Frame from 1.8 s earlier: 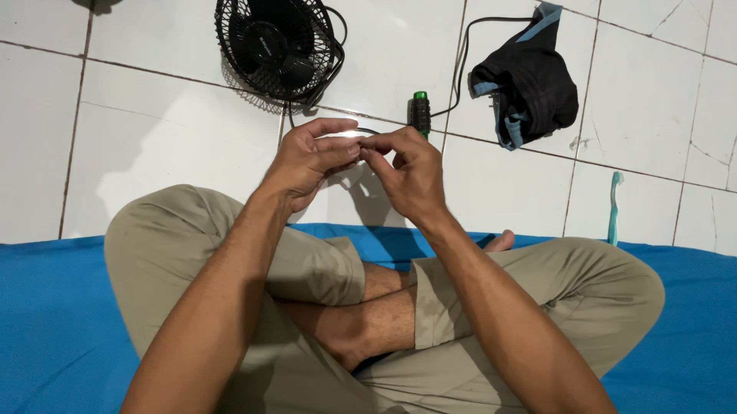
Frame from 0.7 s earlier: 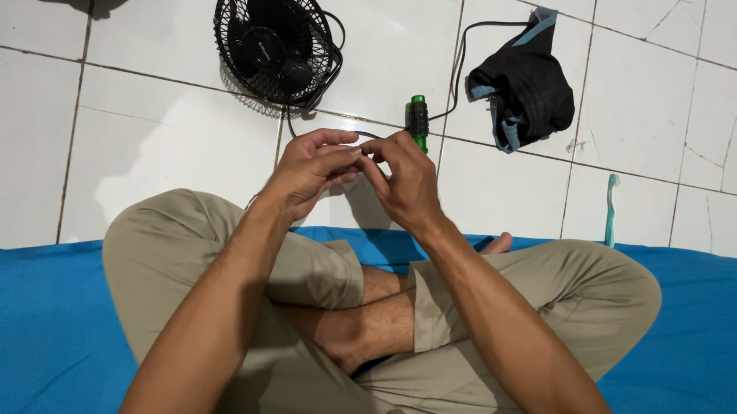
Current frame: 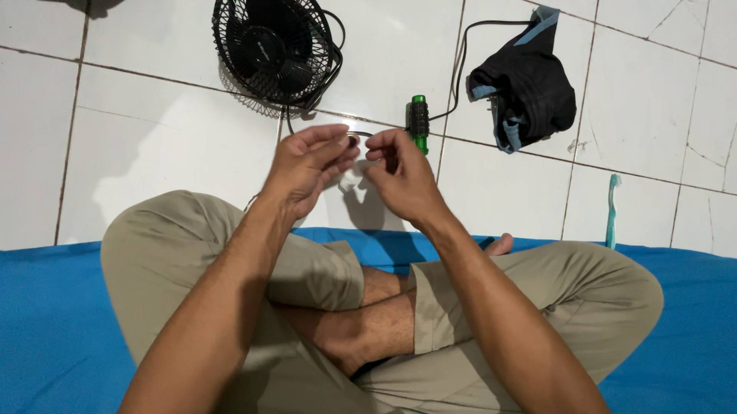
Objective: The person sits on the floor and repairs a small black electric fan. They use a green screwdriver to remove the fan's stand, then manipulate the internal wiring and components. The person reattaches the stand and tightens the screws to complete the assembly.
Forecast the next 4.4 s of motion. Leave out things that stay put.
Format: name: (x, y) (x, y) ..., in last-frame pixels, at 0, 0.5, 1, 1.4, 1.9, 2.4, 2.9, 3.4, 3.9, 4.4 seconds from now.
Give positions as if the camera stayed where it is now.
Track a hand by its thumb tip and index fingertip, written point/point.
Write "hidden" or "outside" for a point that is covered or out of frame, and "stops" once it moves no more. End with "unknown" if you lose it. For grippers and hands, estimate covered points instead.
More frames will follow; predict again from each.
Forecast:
small black electric fan: (273, 51) (273, 51) (273, 51) (273, 51) (261, 21) (282, 26) (296, 31) (312, 31) (343, 30) (334, 32)
left hand: (342, 142)/(345, 133) (298, 88)/(295, 76) (281, 73)/(276, 60) (338, 120)/(325, 101) (325, 116)/(296, 102) (321, 121)/(300, 101) (311, 118)/(301, 100) (313, 117)/(306, 101) (300, 124)/(297, 106) (310, 122)/(319, 109)
right hand: (367, 166)/(368, 144) (385, 153)/(387, 142) (398, 123)/(383, 121) (320, 26)/(343, 56) (279, 38)/(325, 56) (287, 35)/(337, 59) (307, 27)/(346, 61) (330, 18)/(365, 57) outside/(409, 42) outside/(391, 55)

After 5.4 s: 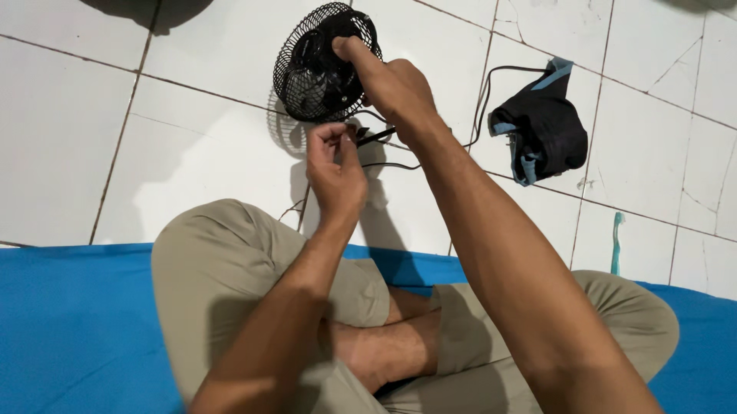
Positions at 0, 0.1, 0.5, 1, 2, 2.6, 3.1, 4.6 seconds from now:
small black electric fan: (326, 67) (322, 68) (324, 68) (336, 67) (339, 72) (341, 75) stops
left hand: (348, 133)/(344, 127) (349, 134)/(348, 128) (350, 136)/(350, 127) (363, 140)/(368, 119) (364, 142)/(374, 118) (374, 138)/(375, 118) stops
right hand: (345, 48)/(371, 101) (340, 52)/(364, 101) (346, 50)/(364, 101) (362, 50)/(372, 101) (332, 64)/(370, 107) (413, 120)/(403, 118) (402, 148)/(398, 138) (382, 149)/(380, 143)

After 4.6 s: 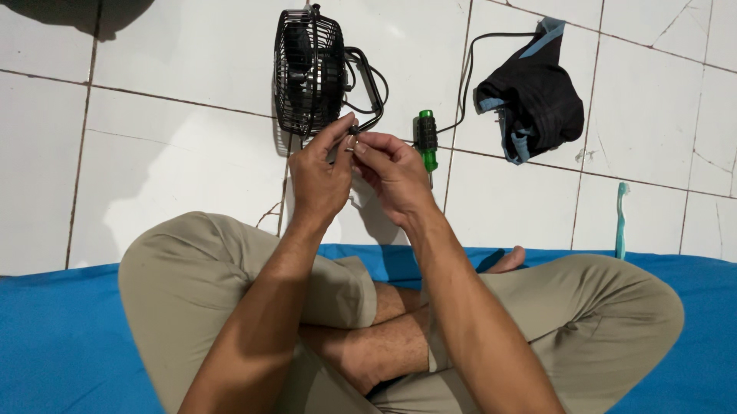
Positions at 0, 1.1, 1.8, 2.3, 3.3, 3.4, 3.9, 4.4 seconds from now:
small metal screw: (350, 149) (365, 139) (358, 139) (360, 137) hidden hidden hidden hidden
right hand: (361, 146)/(359, 139) (366, 142)/(362, 152) (360, 144)/(365, 154) (364, 141)/(368, 142) (366, 137)/(370, 139) (365, 138)/(369, 141) (362, 138)/(363, 121) (376, 129)/(365, 124)

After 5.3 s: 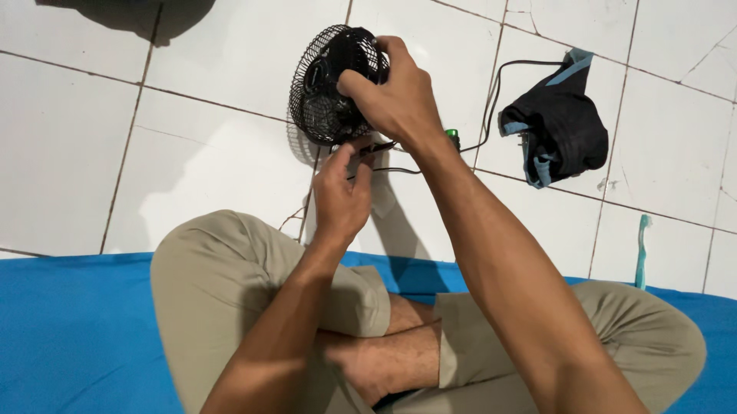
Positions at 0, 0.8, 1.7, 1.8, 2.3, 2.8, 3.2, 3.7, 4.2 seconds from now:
small black electric fan: (337, 87) (368, 92) (427, 119) (432, 126) (421, 135) (424, 131) (419, 123) (415, 116) (412, 118)
left hand: (365, 162)/(365, 139) (376, 161)/(369, 146) (394, 175)/(391, 163) (394, 180)/(391, 167) (399, 197)/(399, 183) (397, 191)/(396, 175) (410, 178)/(398, 161) (411, 176)/(392, 159) (414, 189)/(387, 163)
right hand: (349, 84)/(382, 42) (388, 84)/(416, 64) (488, 100)/(447, 104) (492, 105)/(455, 111) (481, 120)/(455, 123) (486, 119)/(462, 123) (481, 112)/(450, 124) (422, 174)/(423, 172) (417, 177)/(420, 171)

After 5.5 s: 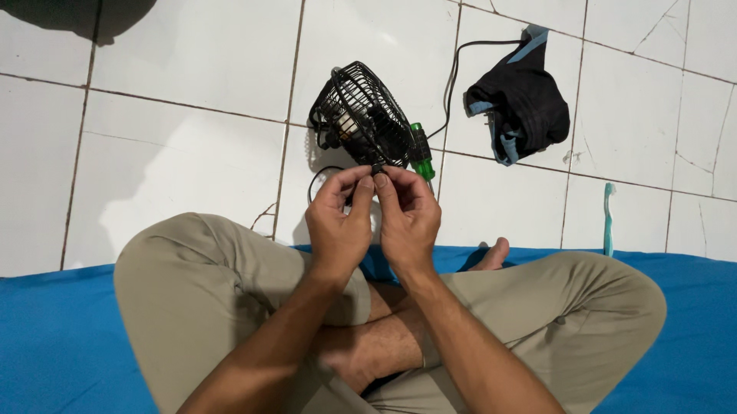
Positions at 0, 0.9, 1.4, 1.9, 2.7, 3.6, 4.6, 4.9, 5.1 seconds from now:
small black electric fan: (362, 117) (359, 114) (349, 115) (359, 121) (370, 130) (367, 135) (377, 159) stops
left hand: (369, 181)/(368, 171) (368, 180)/(357, 167) (347, 169)/(339, 160) (359, 173)/(350, 164) (373, 187)/(368, 177) (384, 201)/(382, 190) (389, 197)/(376, 192) (408, 190)/(398, 187) (405, 194)/(386, 189)
right hand: (381, 180)/(384, 173) (378, 181)/(375, 172) (412, 168)/(422, 156) (425, 166)/(443, 148) (391, 192)/(393, 174) (391, 205)/(393, 183) (409, 230)/(411, 218) (412, 232)/(408, 219) (403, 234)/(409, 216)

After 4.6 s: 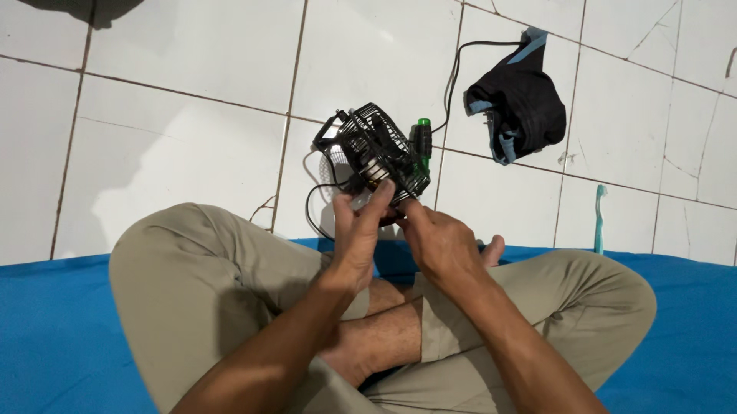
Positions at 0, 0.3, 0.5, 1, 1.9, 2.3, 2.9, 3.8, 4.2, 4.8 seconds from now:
small black electric fan: (377, 153) (376, 154) (378, 155) (378, 156) (381, 156) (381, 157) (375, 154) (362, 158) stops
left hand: (388, 190)/(373, 186) (407, 184)/(396, 181) (404, 188)/(384, 183) (409, 188)/(392, 179) (408, 182)/(393, 183) (404, 174)/(388, 170) (353, 156)/(348, 151) (361, 180)/(315, 176) (391, 176)/(343, 156) (384, 182)/(341, 160)
right hand: (406, 224)/(409, 212) (409, 226)/(405, 213) (400, 228)/(406, 210) (395, 214)/(405, 212) (390, 212)/(402, 215) (389, 213)/(399, 214) (396, 211)/(405, 210) (391, 208)/(401, 204) stops

